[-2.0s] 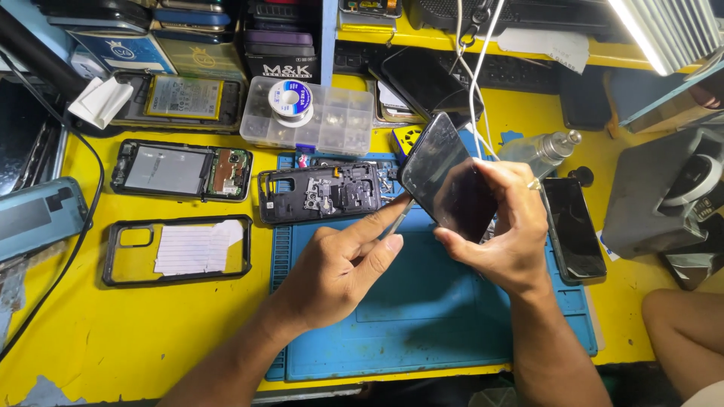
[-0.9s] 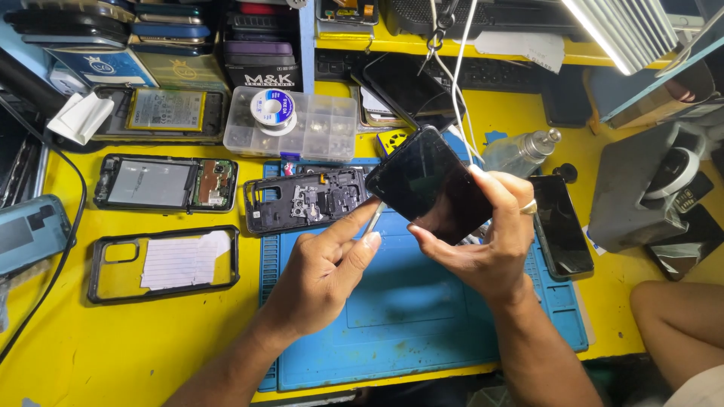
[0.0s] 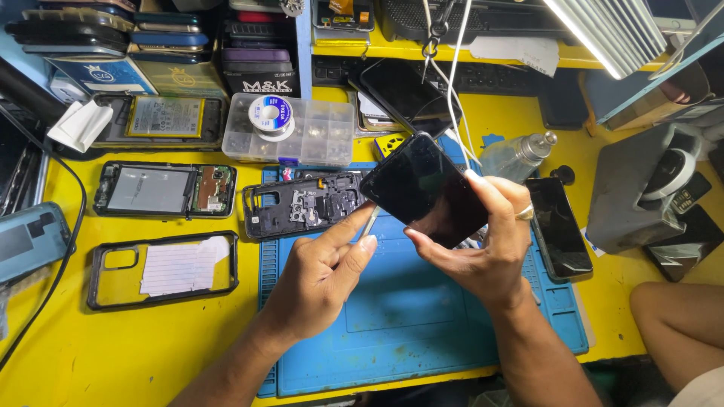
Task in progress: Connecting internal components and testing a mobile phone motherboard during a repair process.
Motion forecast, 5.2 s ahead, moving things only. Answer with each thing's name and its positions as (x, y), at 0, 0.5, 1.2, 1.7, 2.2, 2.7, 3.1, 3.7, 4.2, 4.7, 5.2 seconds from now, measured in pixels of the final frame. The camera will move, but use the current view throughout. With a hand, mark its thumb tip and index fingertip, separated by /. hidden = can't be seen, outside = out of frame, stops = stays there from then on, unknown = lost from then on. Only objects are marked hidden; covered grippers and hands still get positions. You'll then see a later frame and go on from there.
OPPO phone with open back: (427, 191) (426, 194) (425, 195) (424, 196) (423, 196) (422, 196) (420, 197) (426, 200) (429, 209) stops
thin metal scalpel tool: (369, 224) (369, 224) (369, 224) (368, 224) (367, 224) (367, 225) (366, 228) (370, 231) (372, 238) stops
white charging cable: (452, 118) (452, 116) (453, 114) (453, 114) (451, 114) (450, 114) (445, 115) (450, 125) (457, 137) stops
left hand: (370, 247)/(379, 205) (370, 247)/(379, 206) (369, 248)/(378, 205) (369, 248)/(380, 205) (368, 247)/(380, 205) (368, 248)/(377, 207) (367, 248)/(378, 212) (366, 254)/(382, 211) (368, 263)/(382, 224) stops
right hand: (408, 227)/(472, 176) (408, 227)/(474, 177) (411, 228)/(473, 178) (409, 228)/(472, 179) (408, 228)/(472, 178) (408, 228)/(469, 178) (405, 230)/(465, 179) (412, 229)/(481, 188) (410, 230)/(489, 198) stops

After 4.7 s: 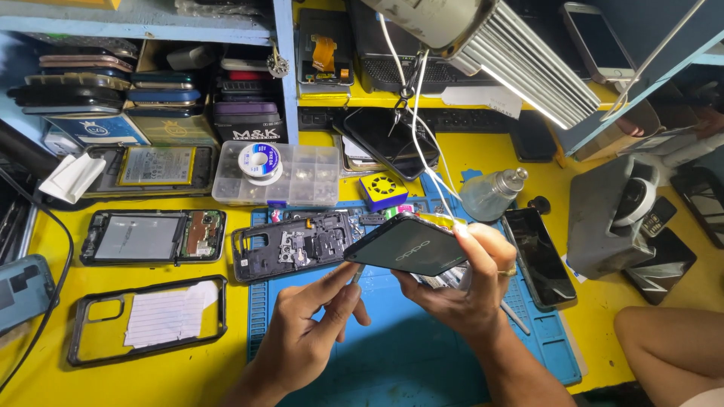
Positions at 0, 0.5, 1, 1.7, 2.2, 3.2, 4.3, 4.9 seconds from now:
OPPO phone with open back: (409, 244) (407, 245) (406, 245) (403, 243) (450, 298) (455, 323) (326, 329) (333, 337)
thin metal scalpel tool: (356, 276) (355, 276) (355, 273) (353, 276) hidden hidden hidden (317, 251)
white charging cable: (430, 175) (428, 177) (432, 177) (421, 175) (393, 196) (376, 207) (405, 249) (436, 263)
left hand: (353, 297)/(366, 259) (353, 298)/(364, 258) (353, 298)/(363, 256) (353, 295)/(366, 255) (374, 342)/(390, 304) (368, 361)/(392, 328) (259, 228)/(262, 201) (322, 215)/(326, 200)
right hand: (393, 265)/(462, 235) (393, 262)/(460, 233) (392, 264)/(456, 232) (395, 263)/(451, 227) (399, 289)/(490, 282) (403, 299)/(485, 300) (336, 363)/(322, 295) (348, 368)/(332, 303)

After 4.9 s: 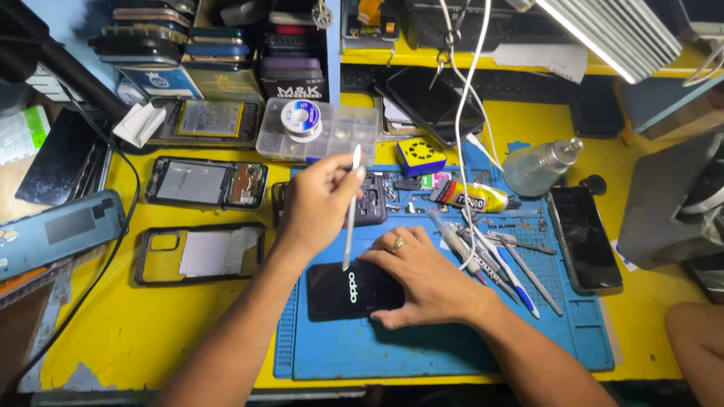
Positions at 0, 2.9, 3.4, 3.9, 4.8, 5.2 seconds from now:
thin metal scalpel tool: (352, 208) (422, 194) stops
white charging cable: (471, 226) (444, 209) stops
white wire spool with blue label: (301, 120) (301, 120) (301, 120) (301, 120) (201, 106) (195, 110)
right hand: (374, 320)/(363, 260) (379, 232)/(376, 230) (383, 236)/(383, 232) (385, 223)/(383, 220) (384, 218)/(381, 216) (391, 187)/(391, 153)

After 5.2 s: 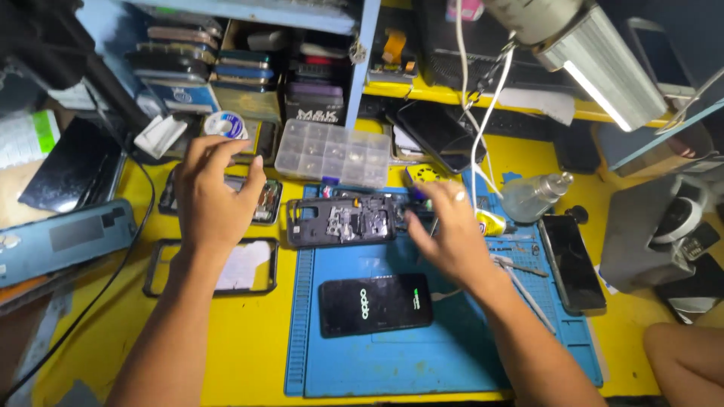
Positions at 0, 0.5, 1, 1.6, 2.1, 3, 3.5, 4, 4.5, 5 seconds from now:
white wire spool with blue label: (225, 129) (225, 129) (225, 129) (225, 129) (245, 123) (293, 138) stops
black smartphone: (441, 136) (433, 131) (407, 166) (360, 159) stops
phone battery with yellow edges: (249, 138) (249, 138) (249, 138) (249, 138) (250, 138) (251, 139) (224, 109) (243, 139) (233, 139) (233, 139)
left hand: (250, 161)/(242, 146) (138, 155)/(138, 151) (138, 156)/(139, 150) (178, 159)/(178, 156) (259, 141)/(242, 110) (221, 144)/(236, 144) (197, 108)/(218, 93) (215, 151)/(243, 134) (267, 164)/(275, 155) (301, 196)/(314, 188)
right hand: (411, 214)/(415, 183) (425, 163)/(452, 125) (419, 200)/(419, 133) (372, 193)/(370, 131) (404, 241)/(404, 212) (409, 244)/(406, 224) (410, 244)/(406, 225) (408, 240)/(404, 227) (389, 268)/(383, 244) (384, 279)/(375, 252)

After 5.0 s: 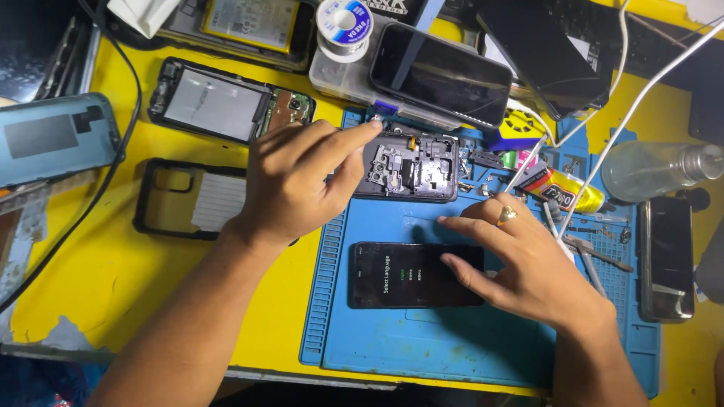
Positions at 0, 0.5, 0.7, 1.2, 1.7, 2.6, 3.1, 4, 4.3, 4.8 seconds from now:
OPPO phone with open back: (415, 276) (415, 276) (415, 276) (417, 278) (422, 288) (453, 228) (437, 255) (420, 245) (408, 236) (412, 214)
white charging cable: (563, 226) (563, 226) (563, 226) (563, 226) (585, 251) (679, 249) (636, 231) (582, 192) (579, 199) (603, 188)
left hand: (353, 135)/(376, 125) (359, 137)/(378, 127) (359, 137)/(377, 127) (356, 137)/(373, 123) (355, 139)/(374, 124) (487, 315)/(491, 218) (473, 322)/(483, 210) (439, 313)/(461, 208) (427, 314)/(451, 201) (394, 256)/(458, 194)
right hand: (446, 263)/(440, 224) (470, 231)/(465, 212) (468, 236)/(462, 214) (429, 308)/(428, 233) (444, 299)/(444, 265) (495, 289)/(505, 275) (476, 320)/(474, 297) (501, 249)/(515, 219) (502, 264)/(513, 239) (503, 246)/(519, 255)

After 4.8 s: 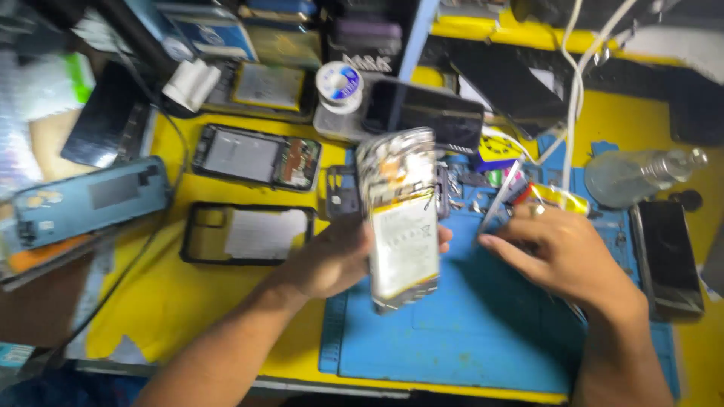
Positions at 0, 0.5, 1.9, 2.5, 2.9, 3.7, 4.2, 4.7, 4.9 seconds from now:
OPPO phone with open back: (399, 219) (403, 323) (397, 312) (397, 314) (403, 316) (405, 316) (396, 315) (391, 310) (390, 311)
white charging cable: (566, 187) (521, 233) stops
left hand: (370, 241)/(429, 198) (423, 308)/(416, 317) (420, 328)/(414, 349) (426, 348)/(419, 360) (406, 308)/(403, 335) (421, 320)/(411, 317) (406, 350)/(429, 291) (411, 355)/(431, 291) (413, 354)/(432, 293)
right hand: (487, 245)/(504, 252) (486, 220)/(498, 225) (463, 218)/(477, 225) (465, 219)/(481, 225) (466, 219)/(479, 224) (468, 219)/(482, 225) (520, 237)/(524, 231) (569, 271)/(571, 266) (553, 280)/(555, 274)

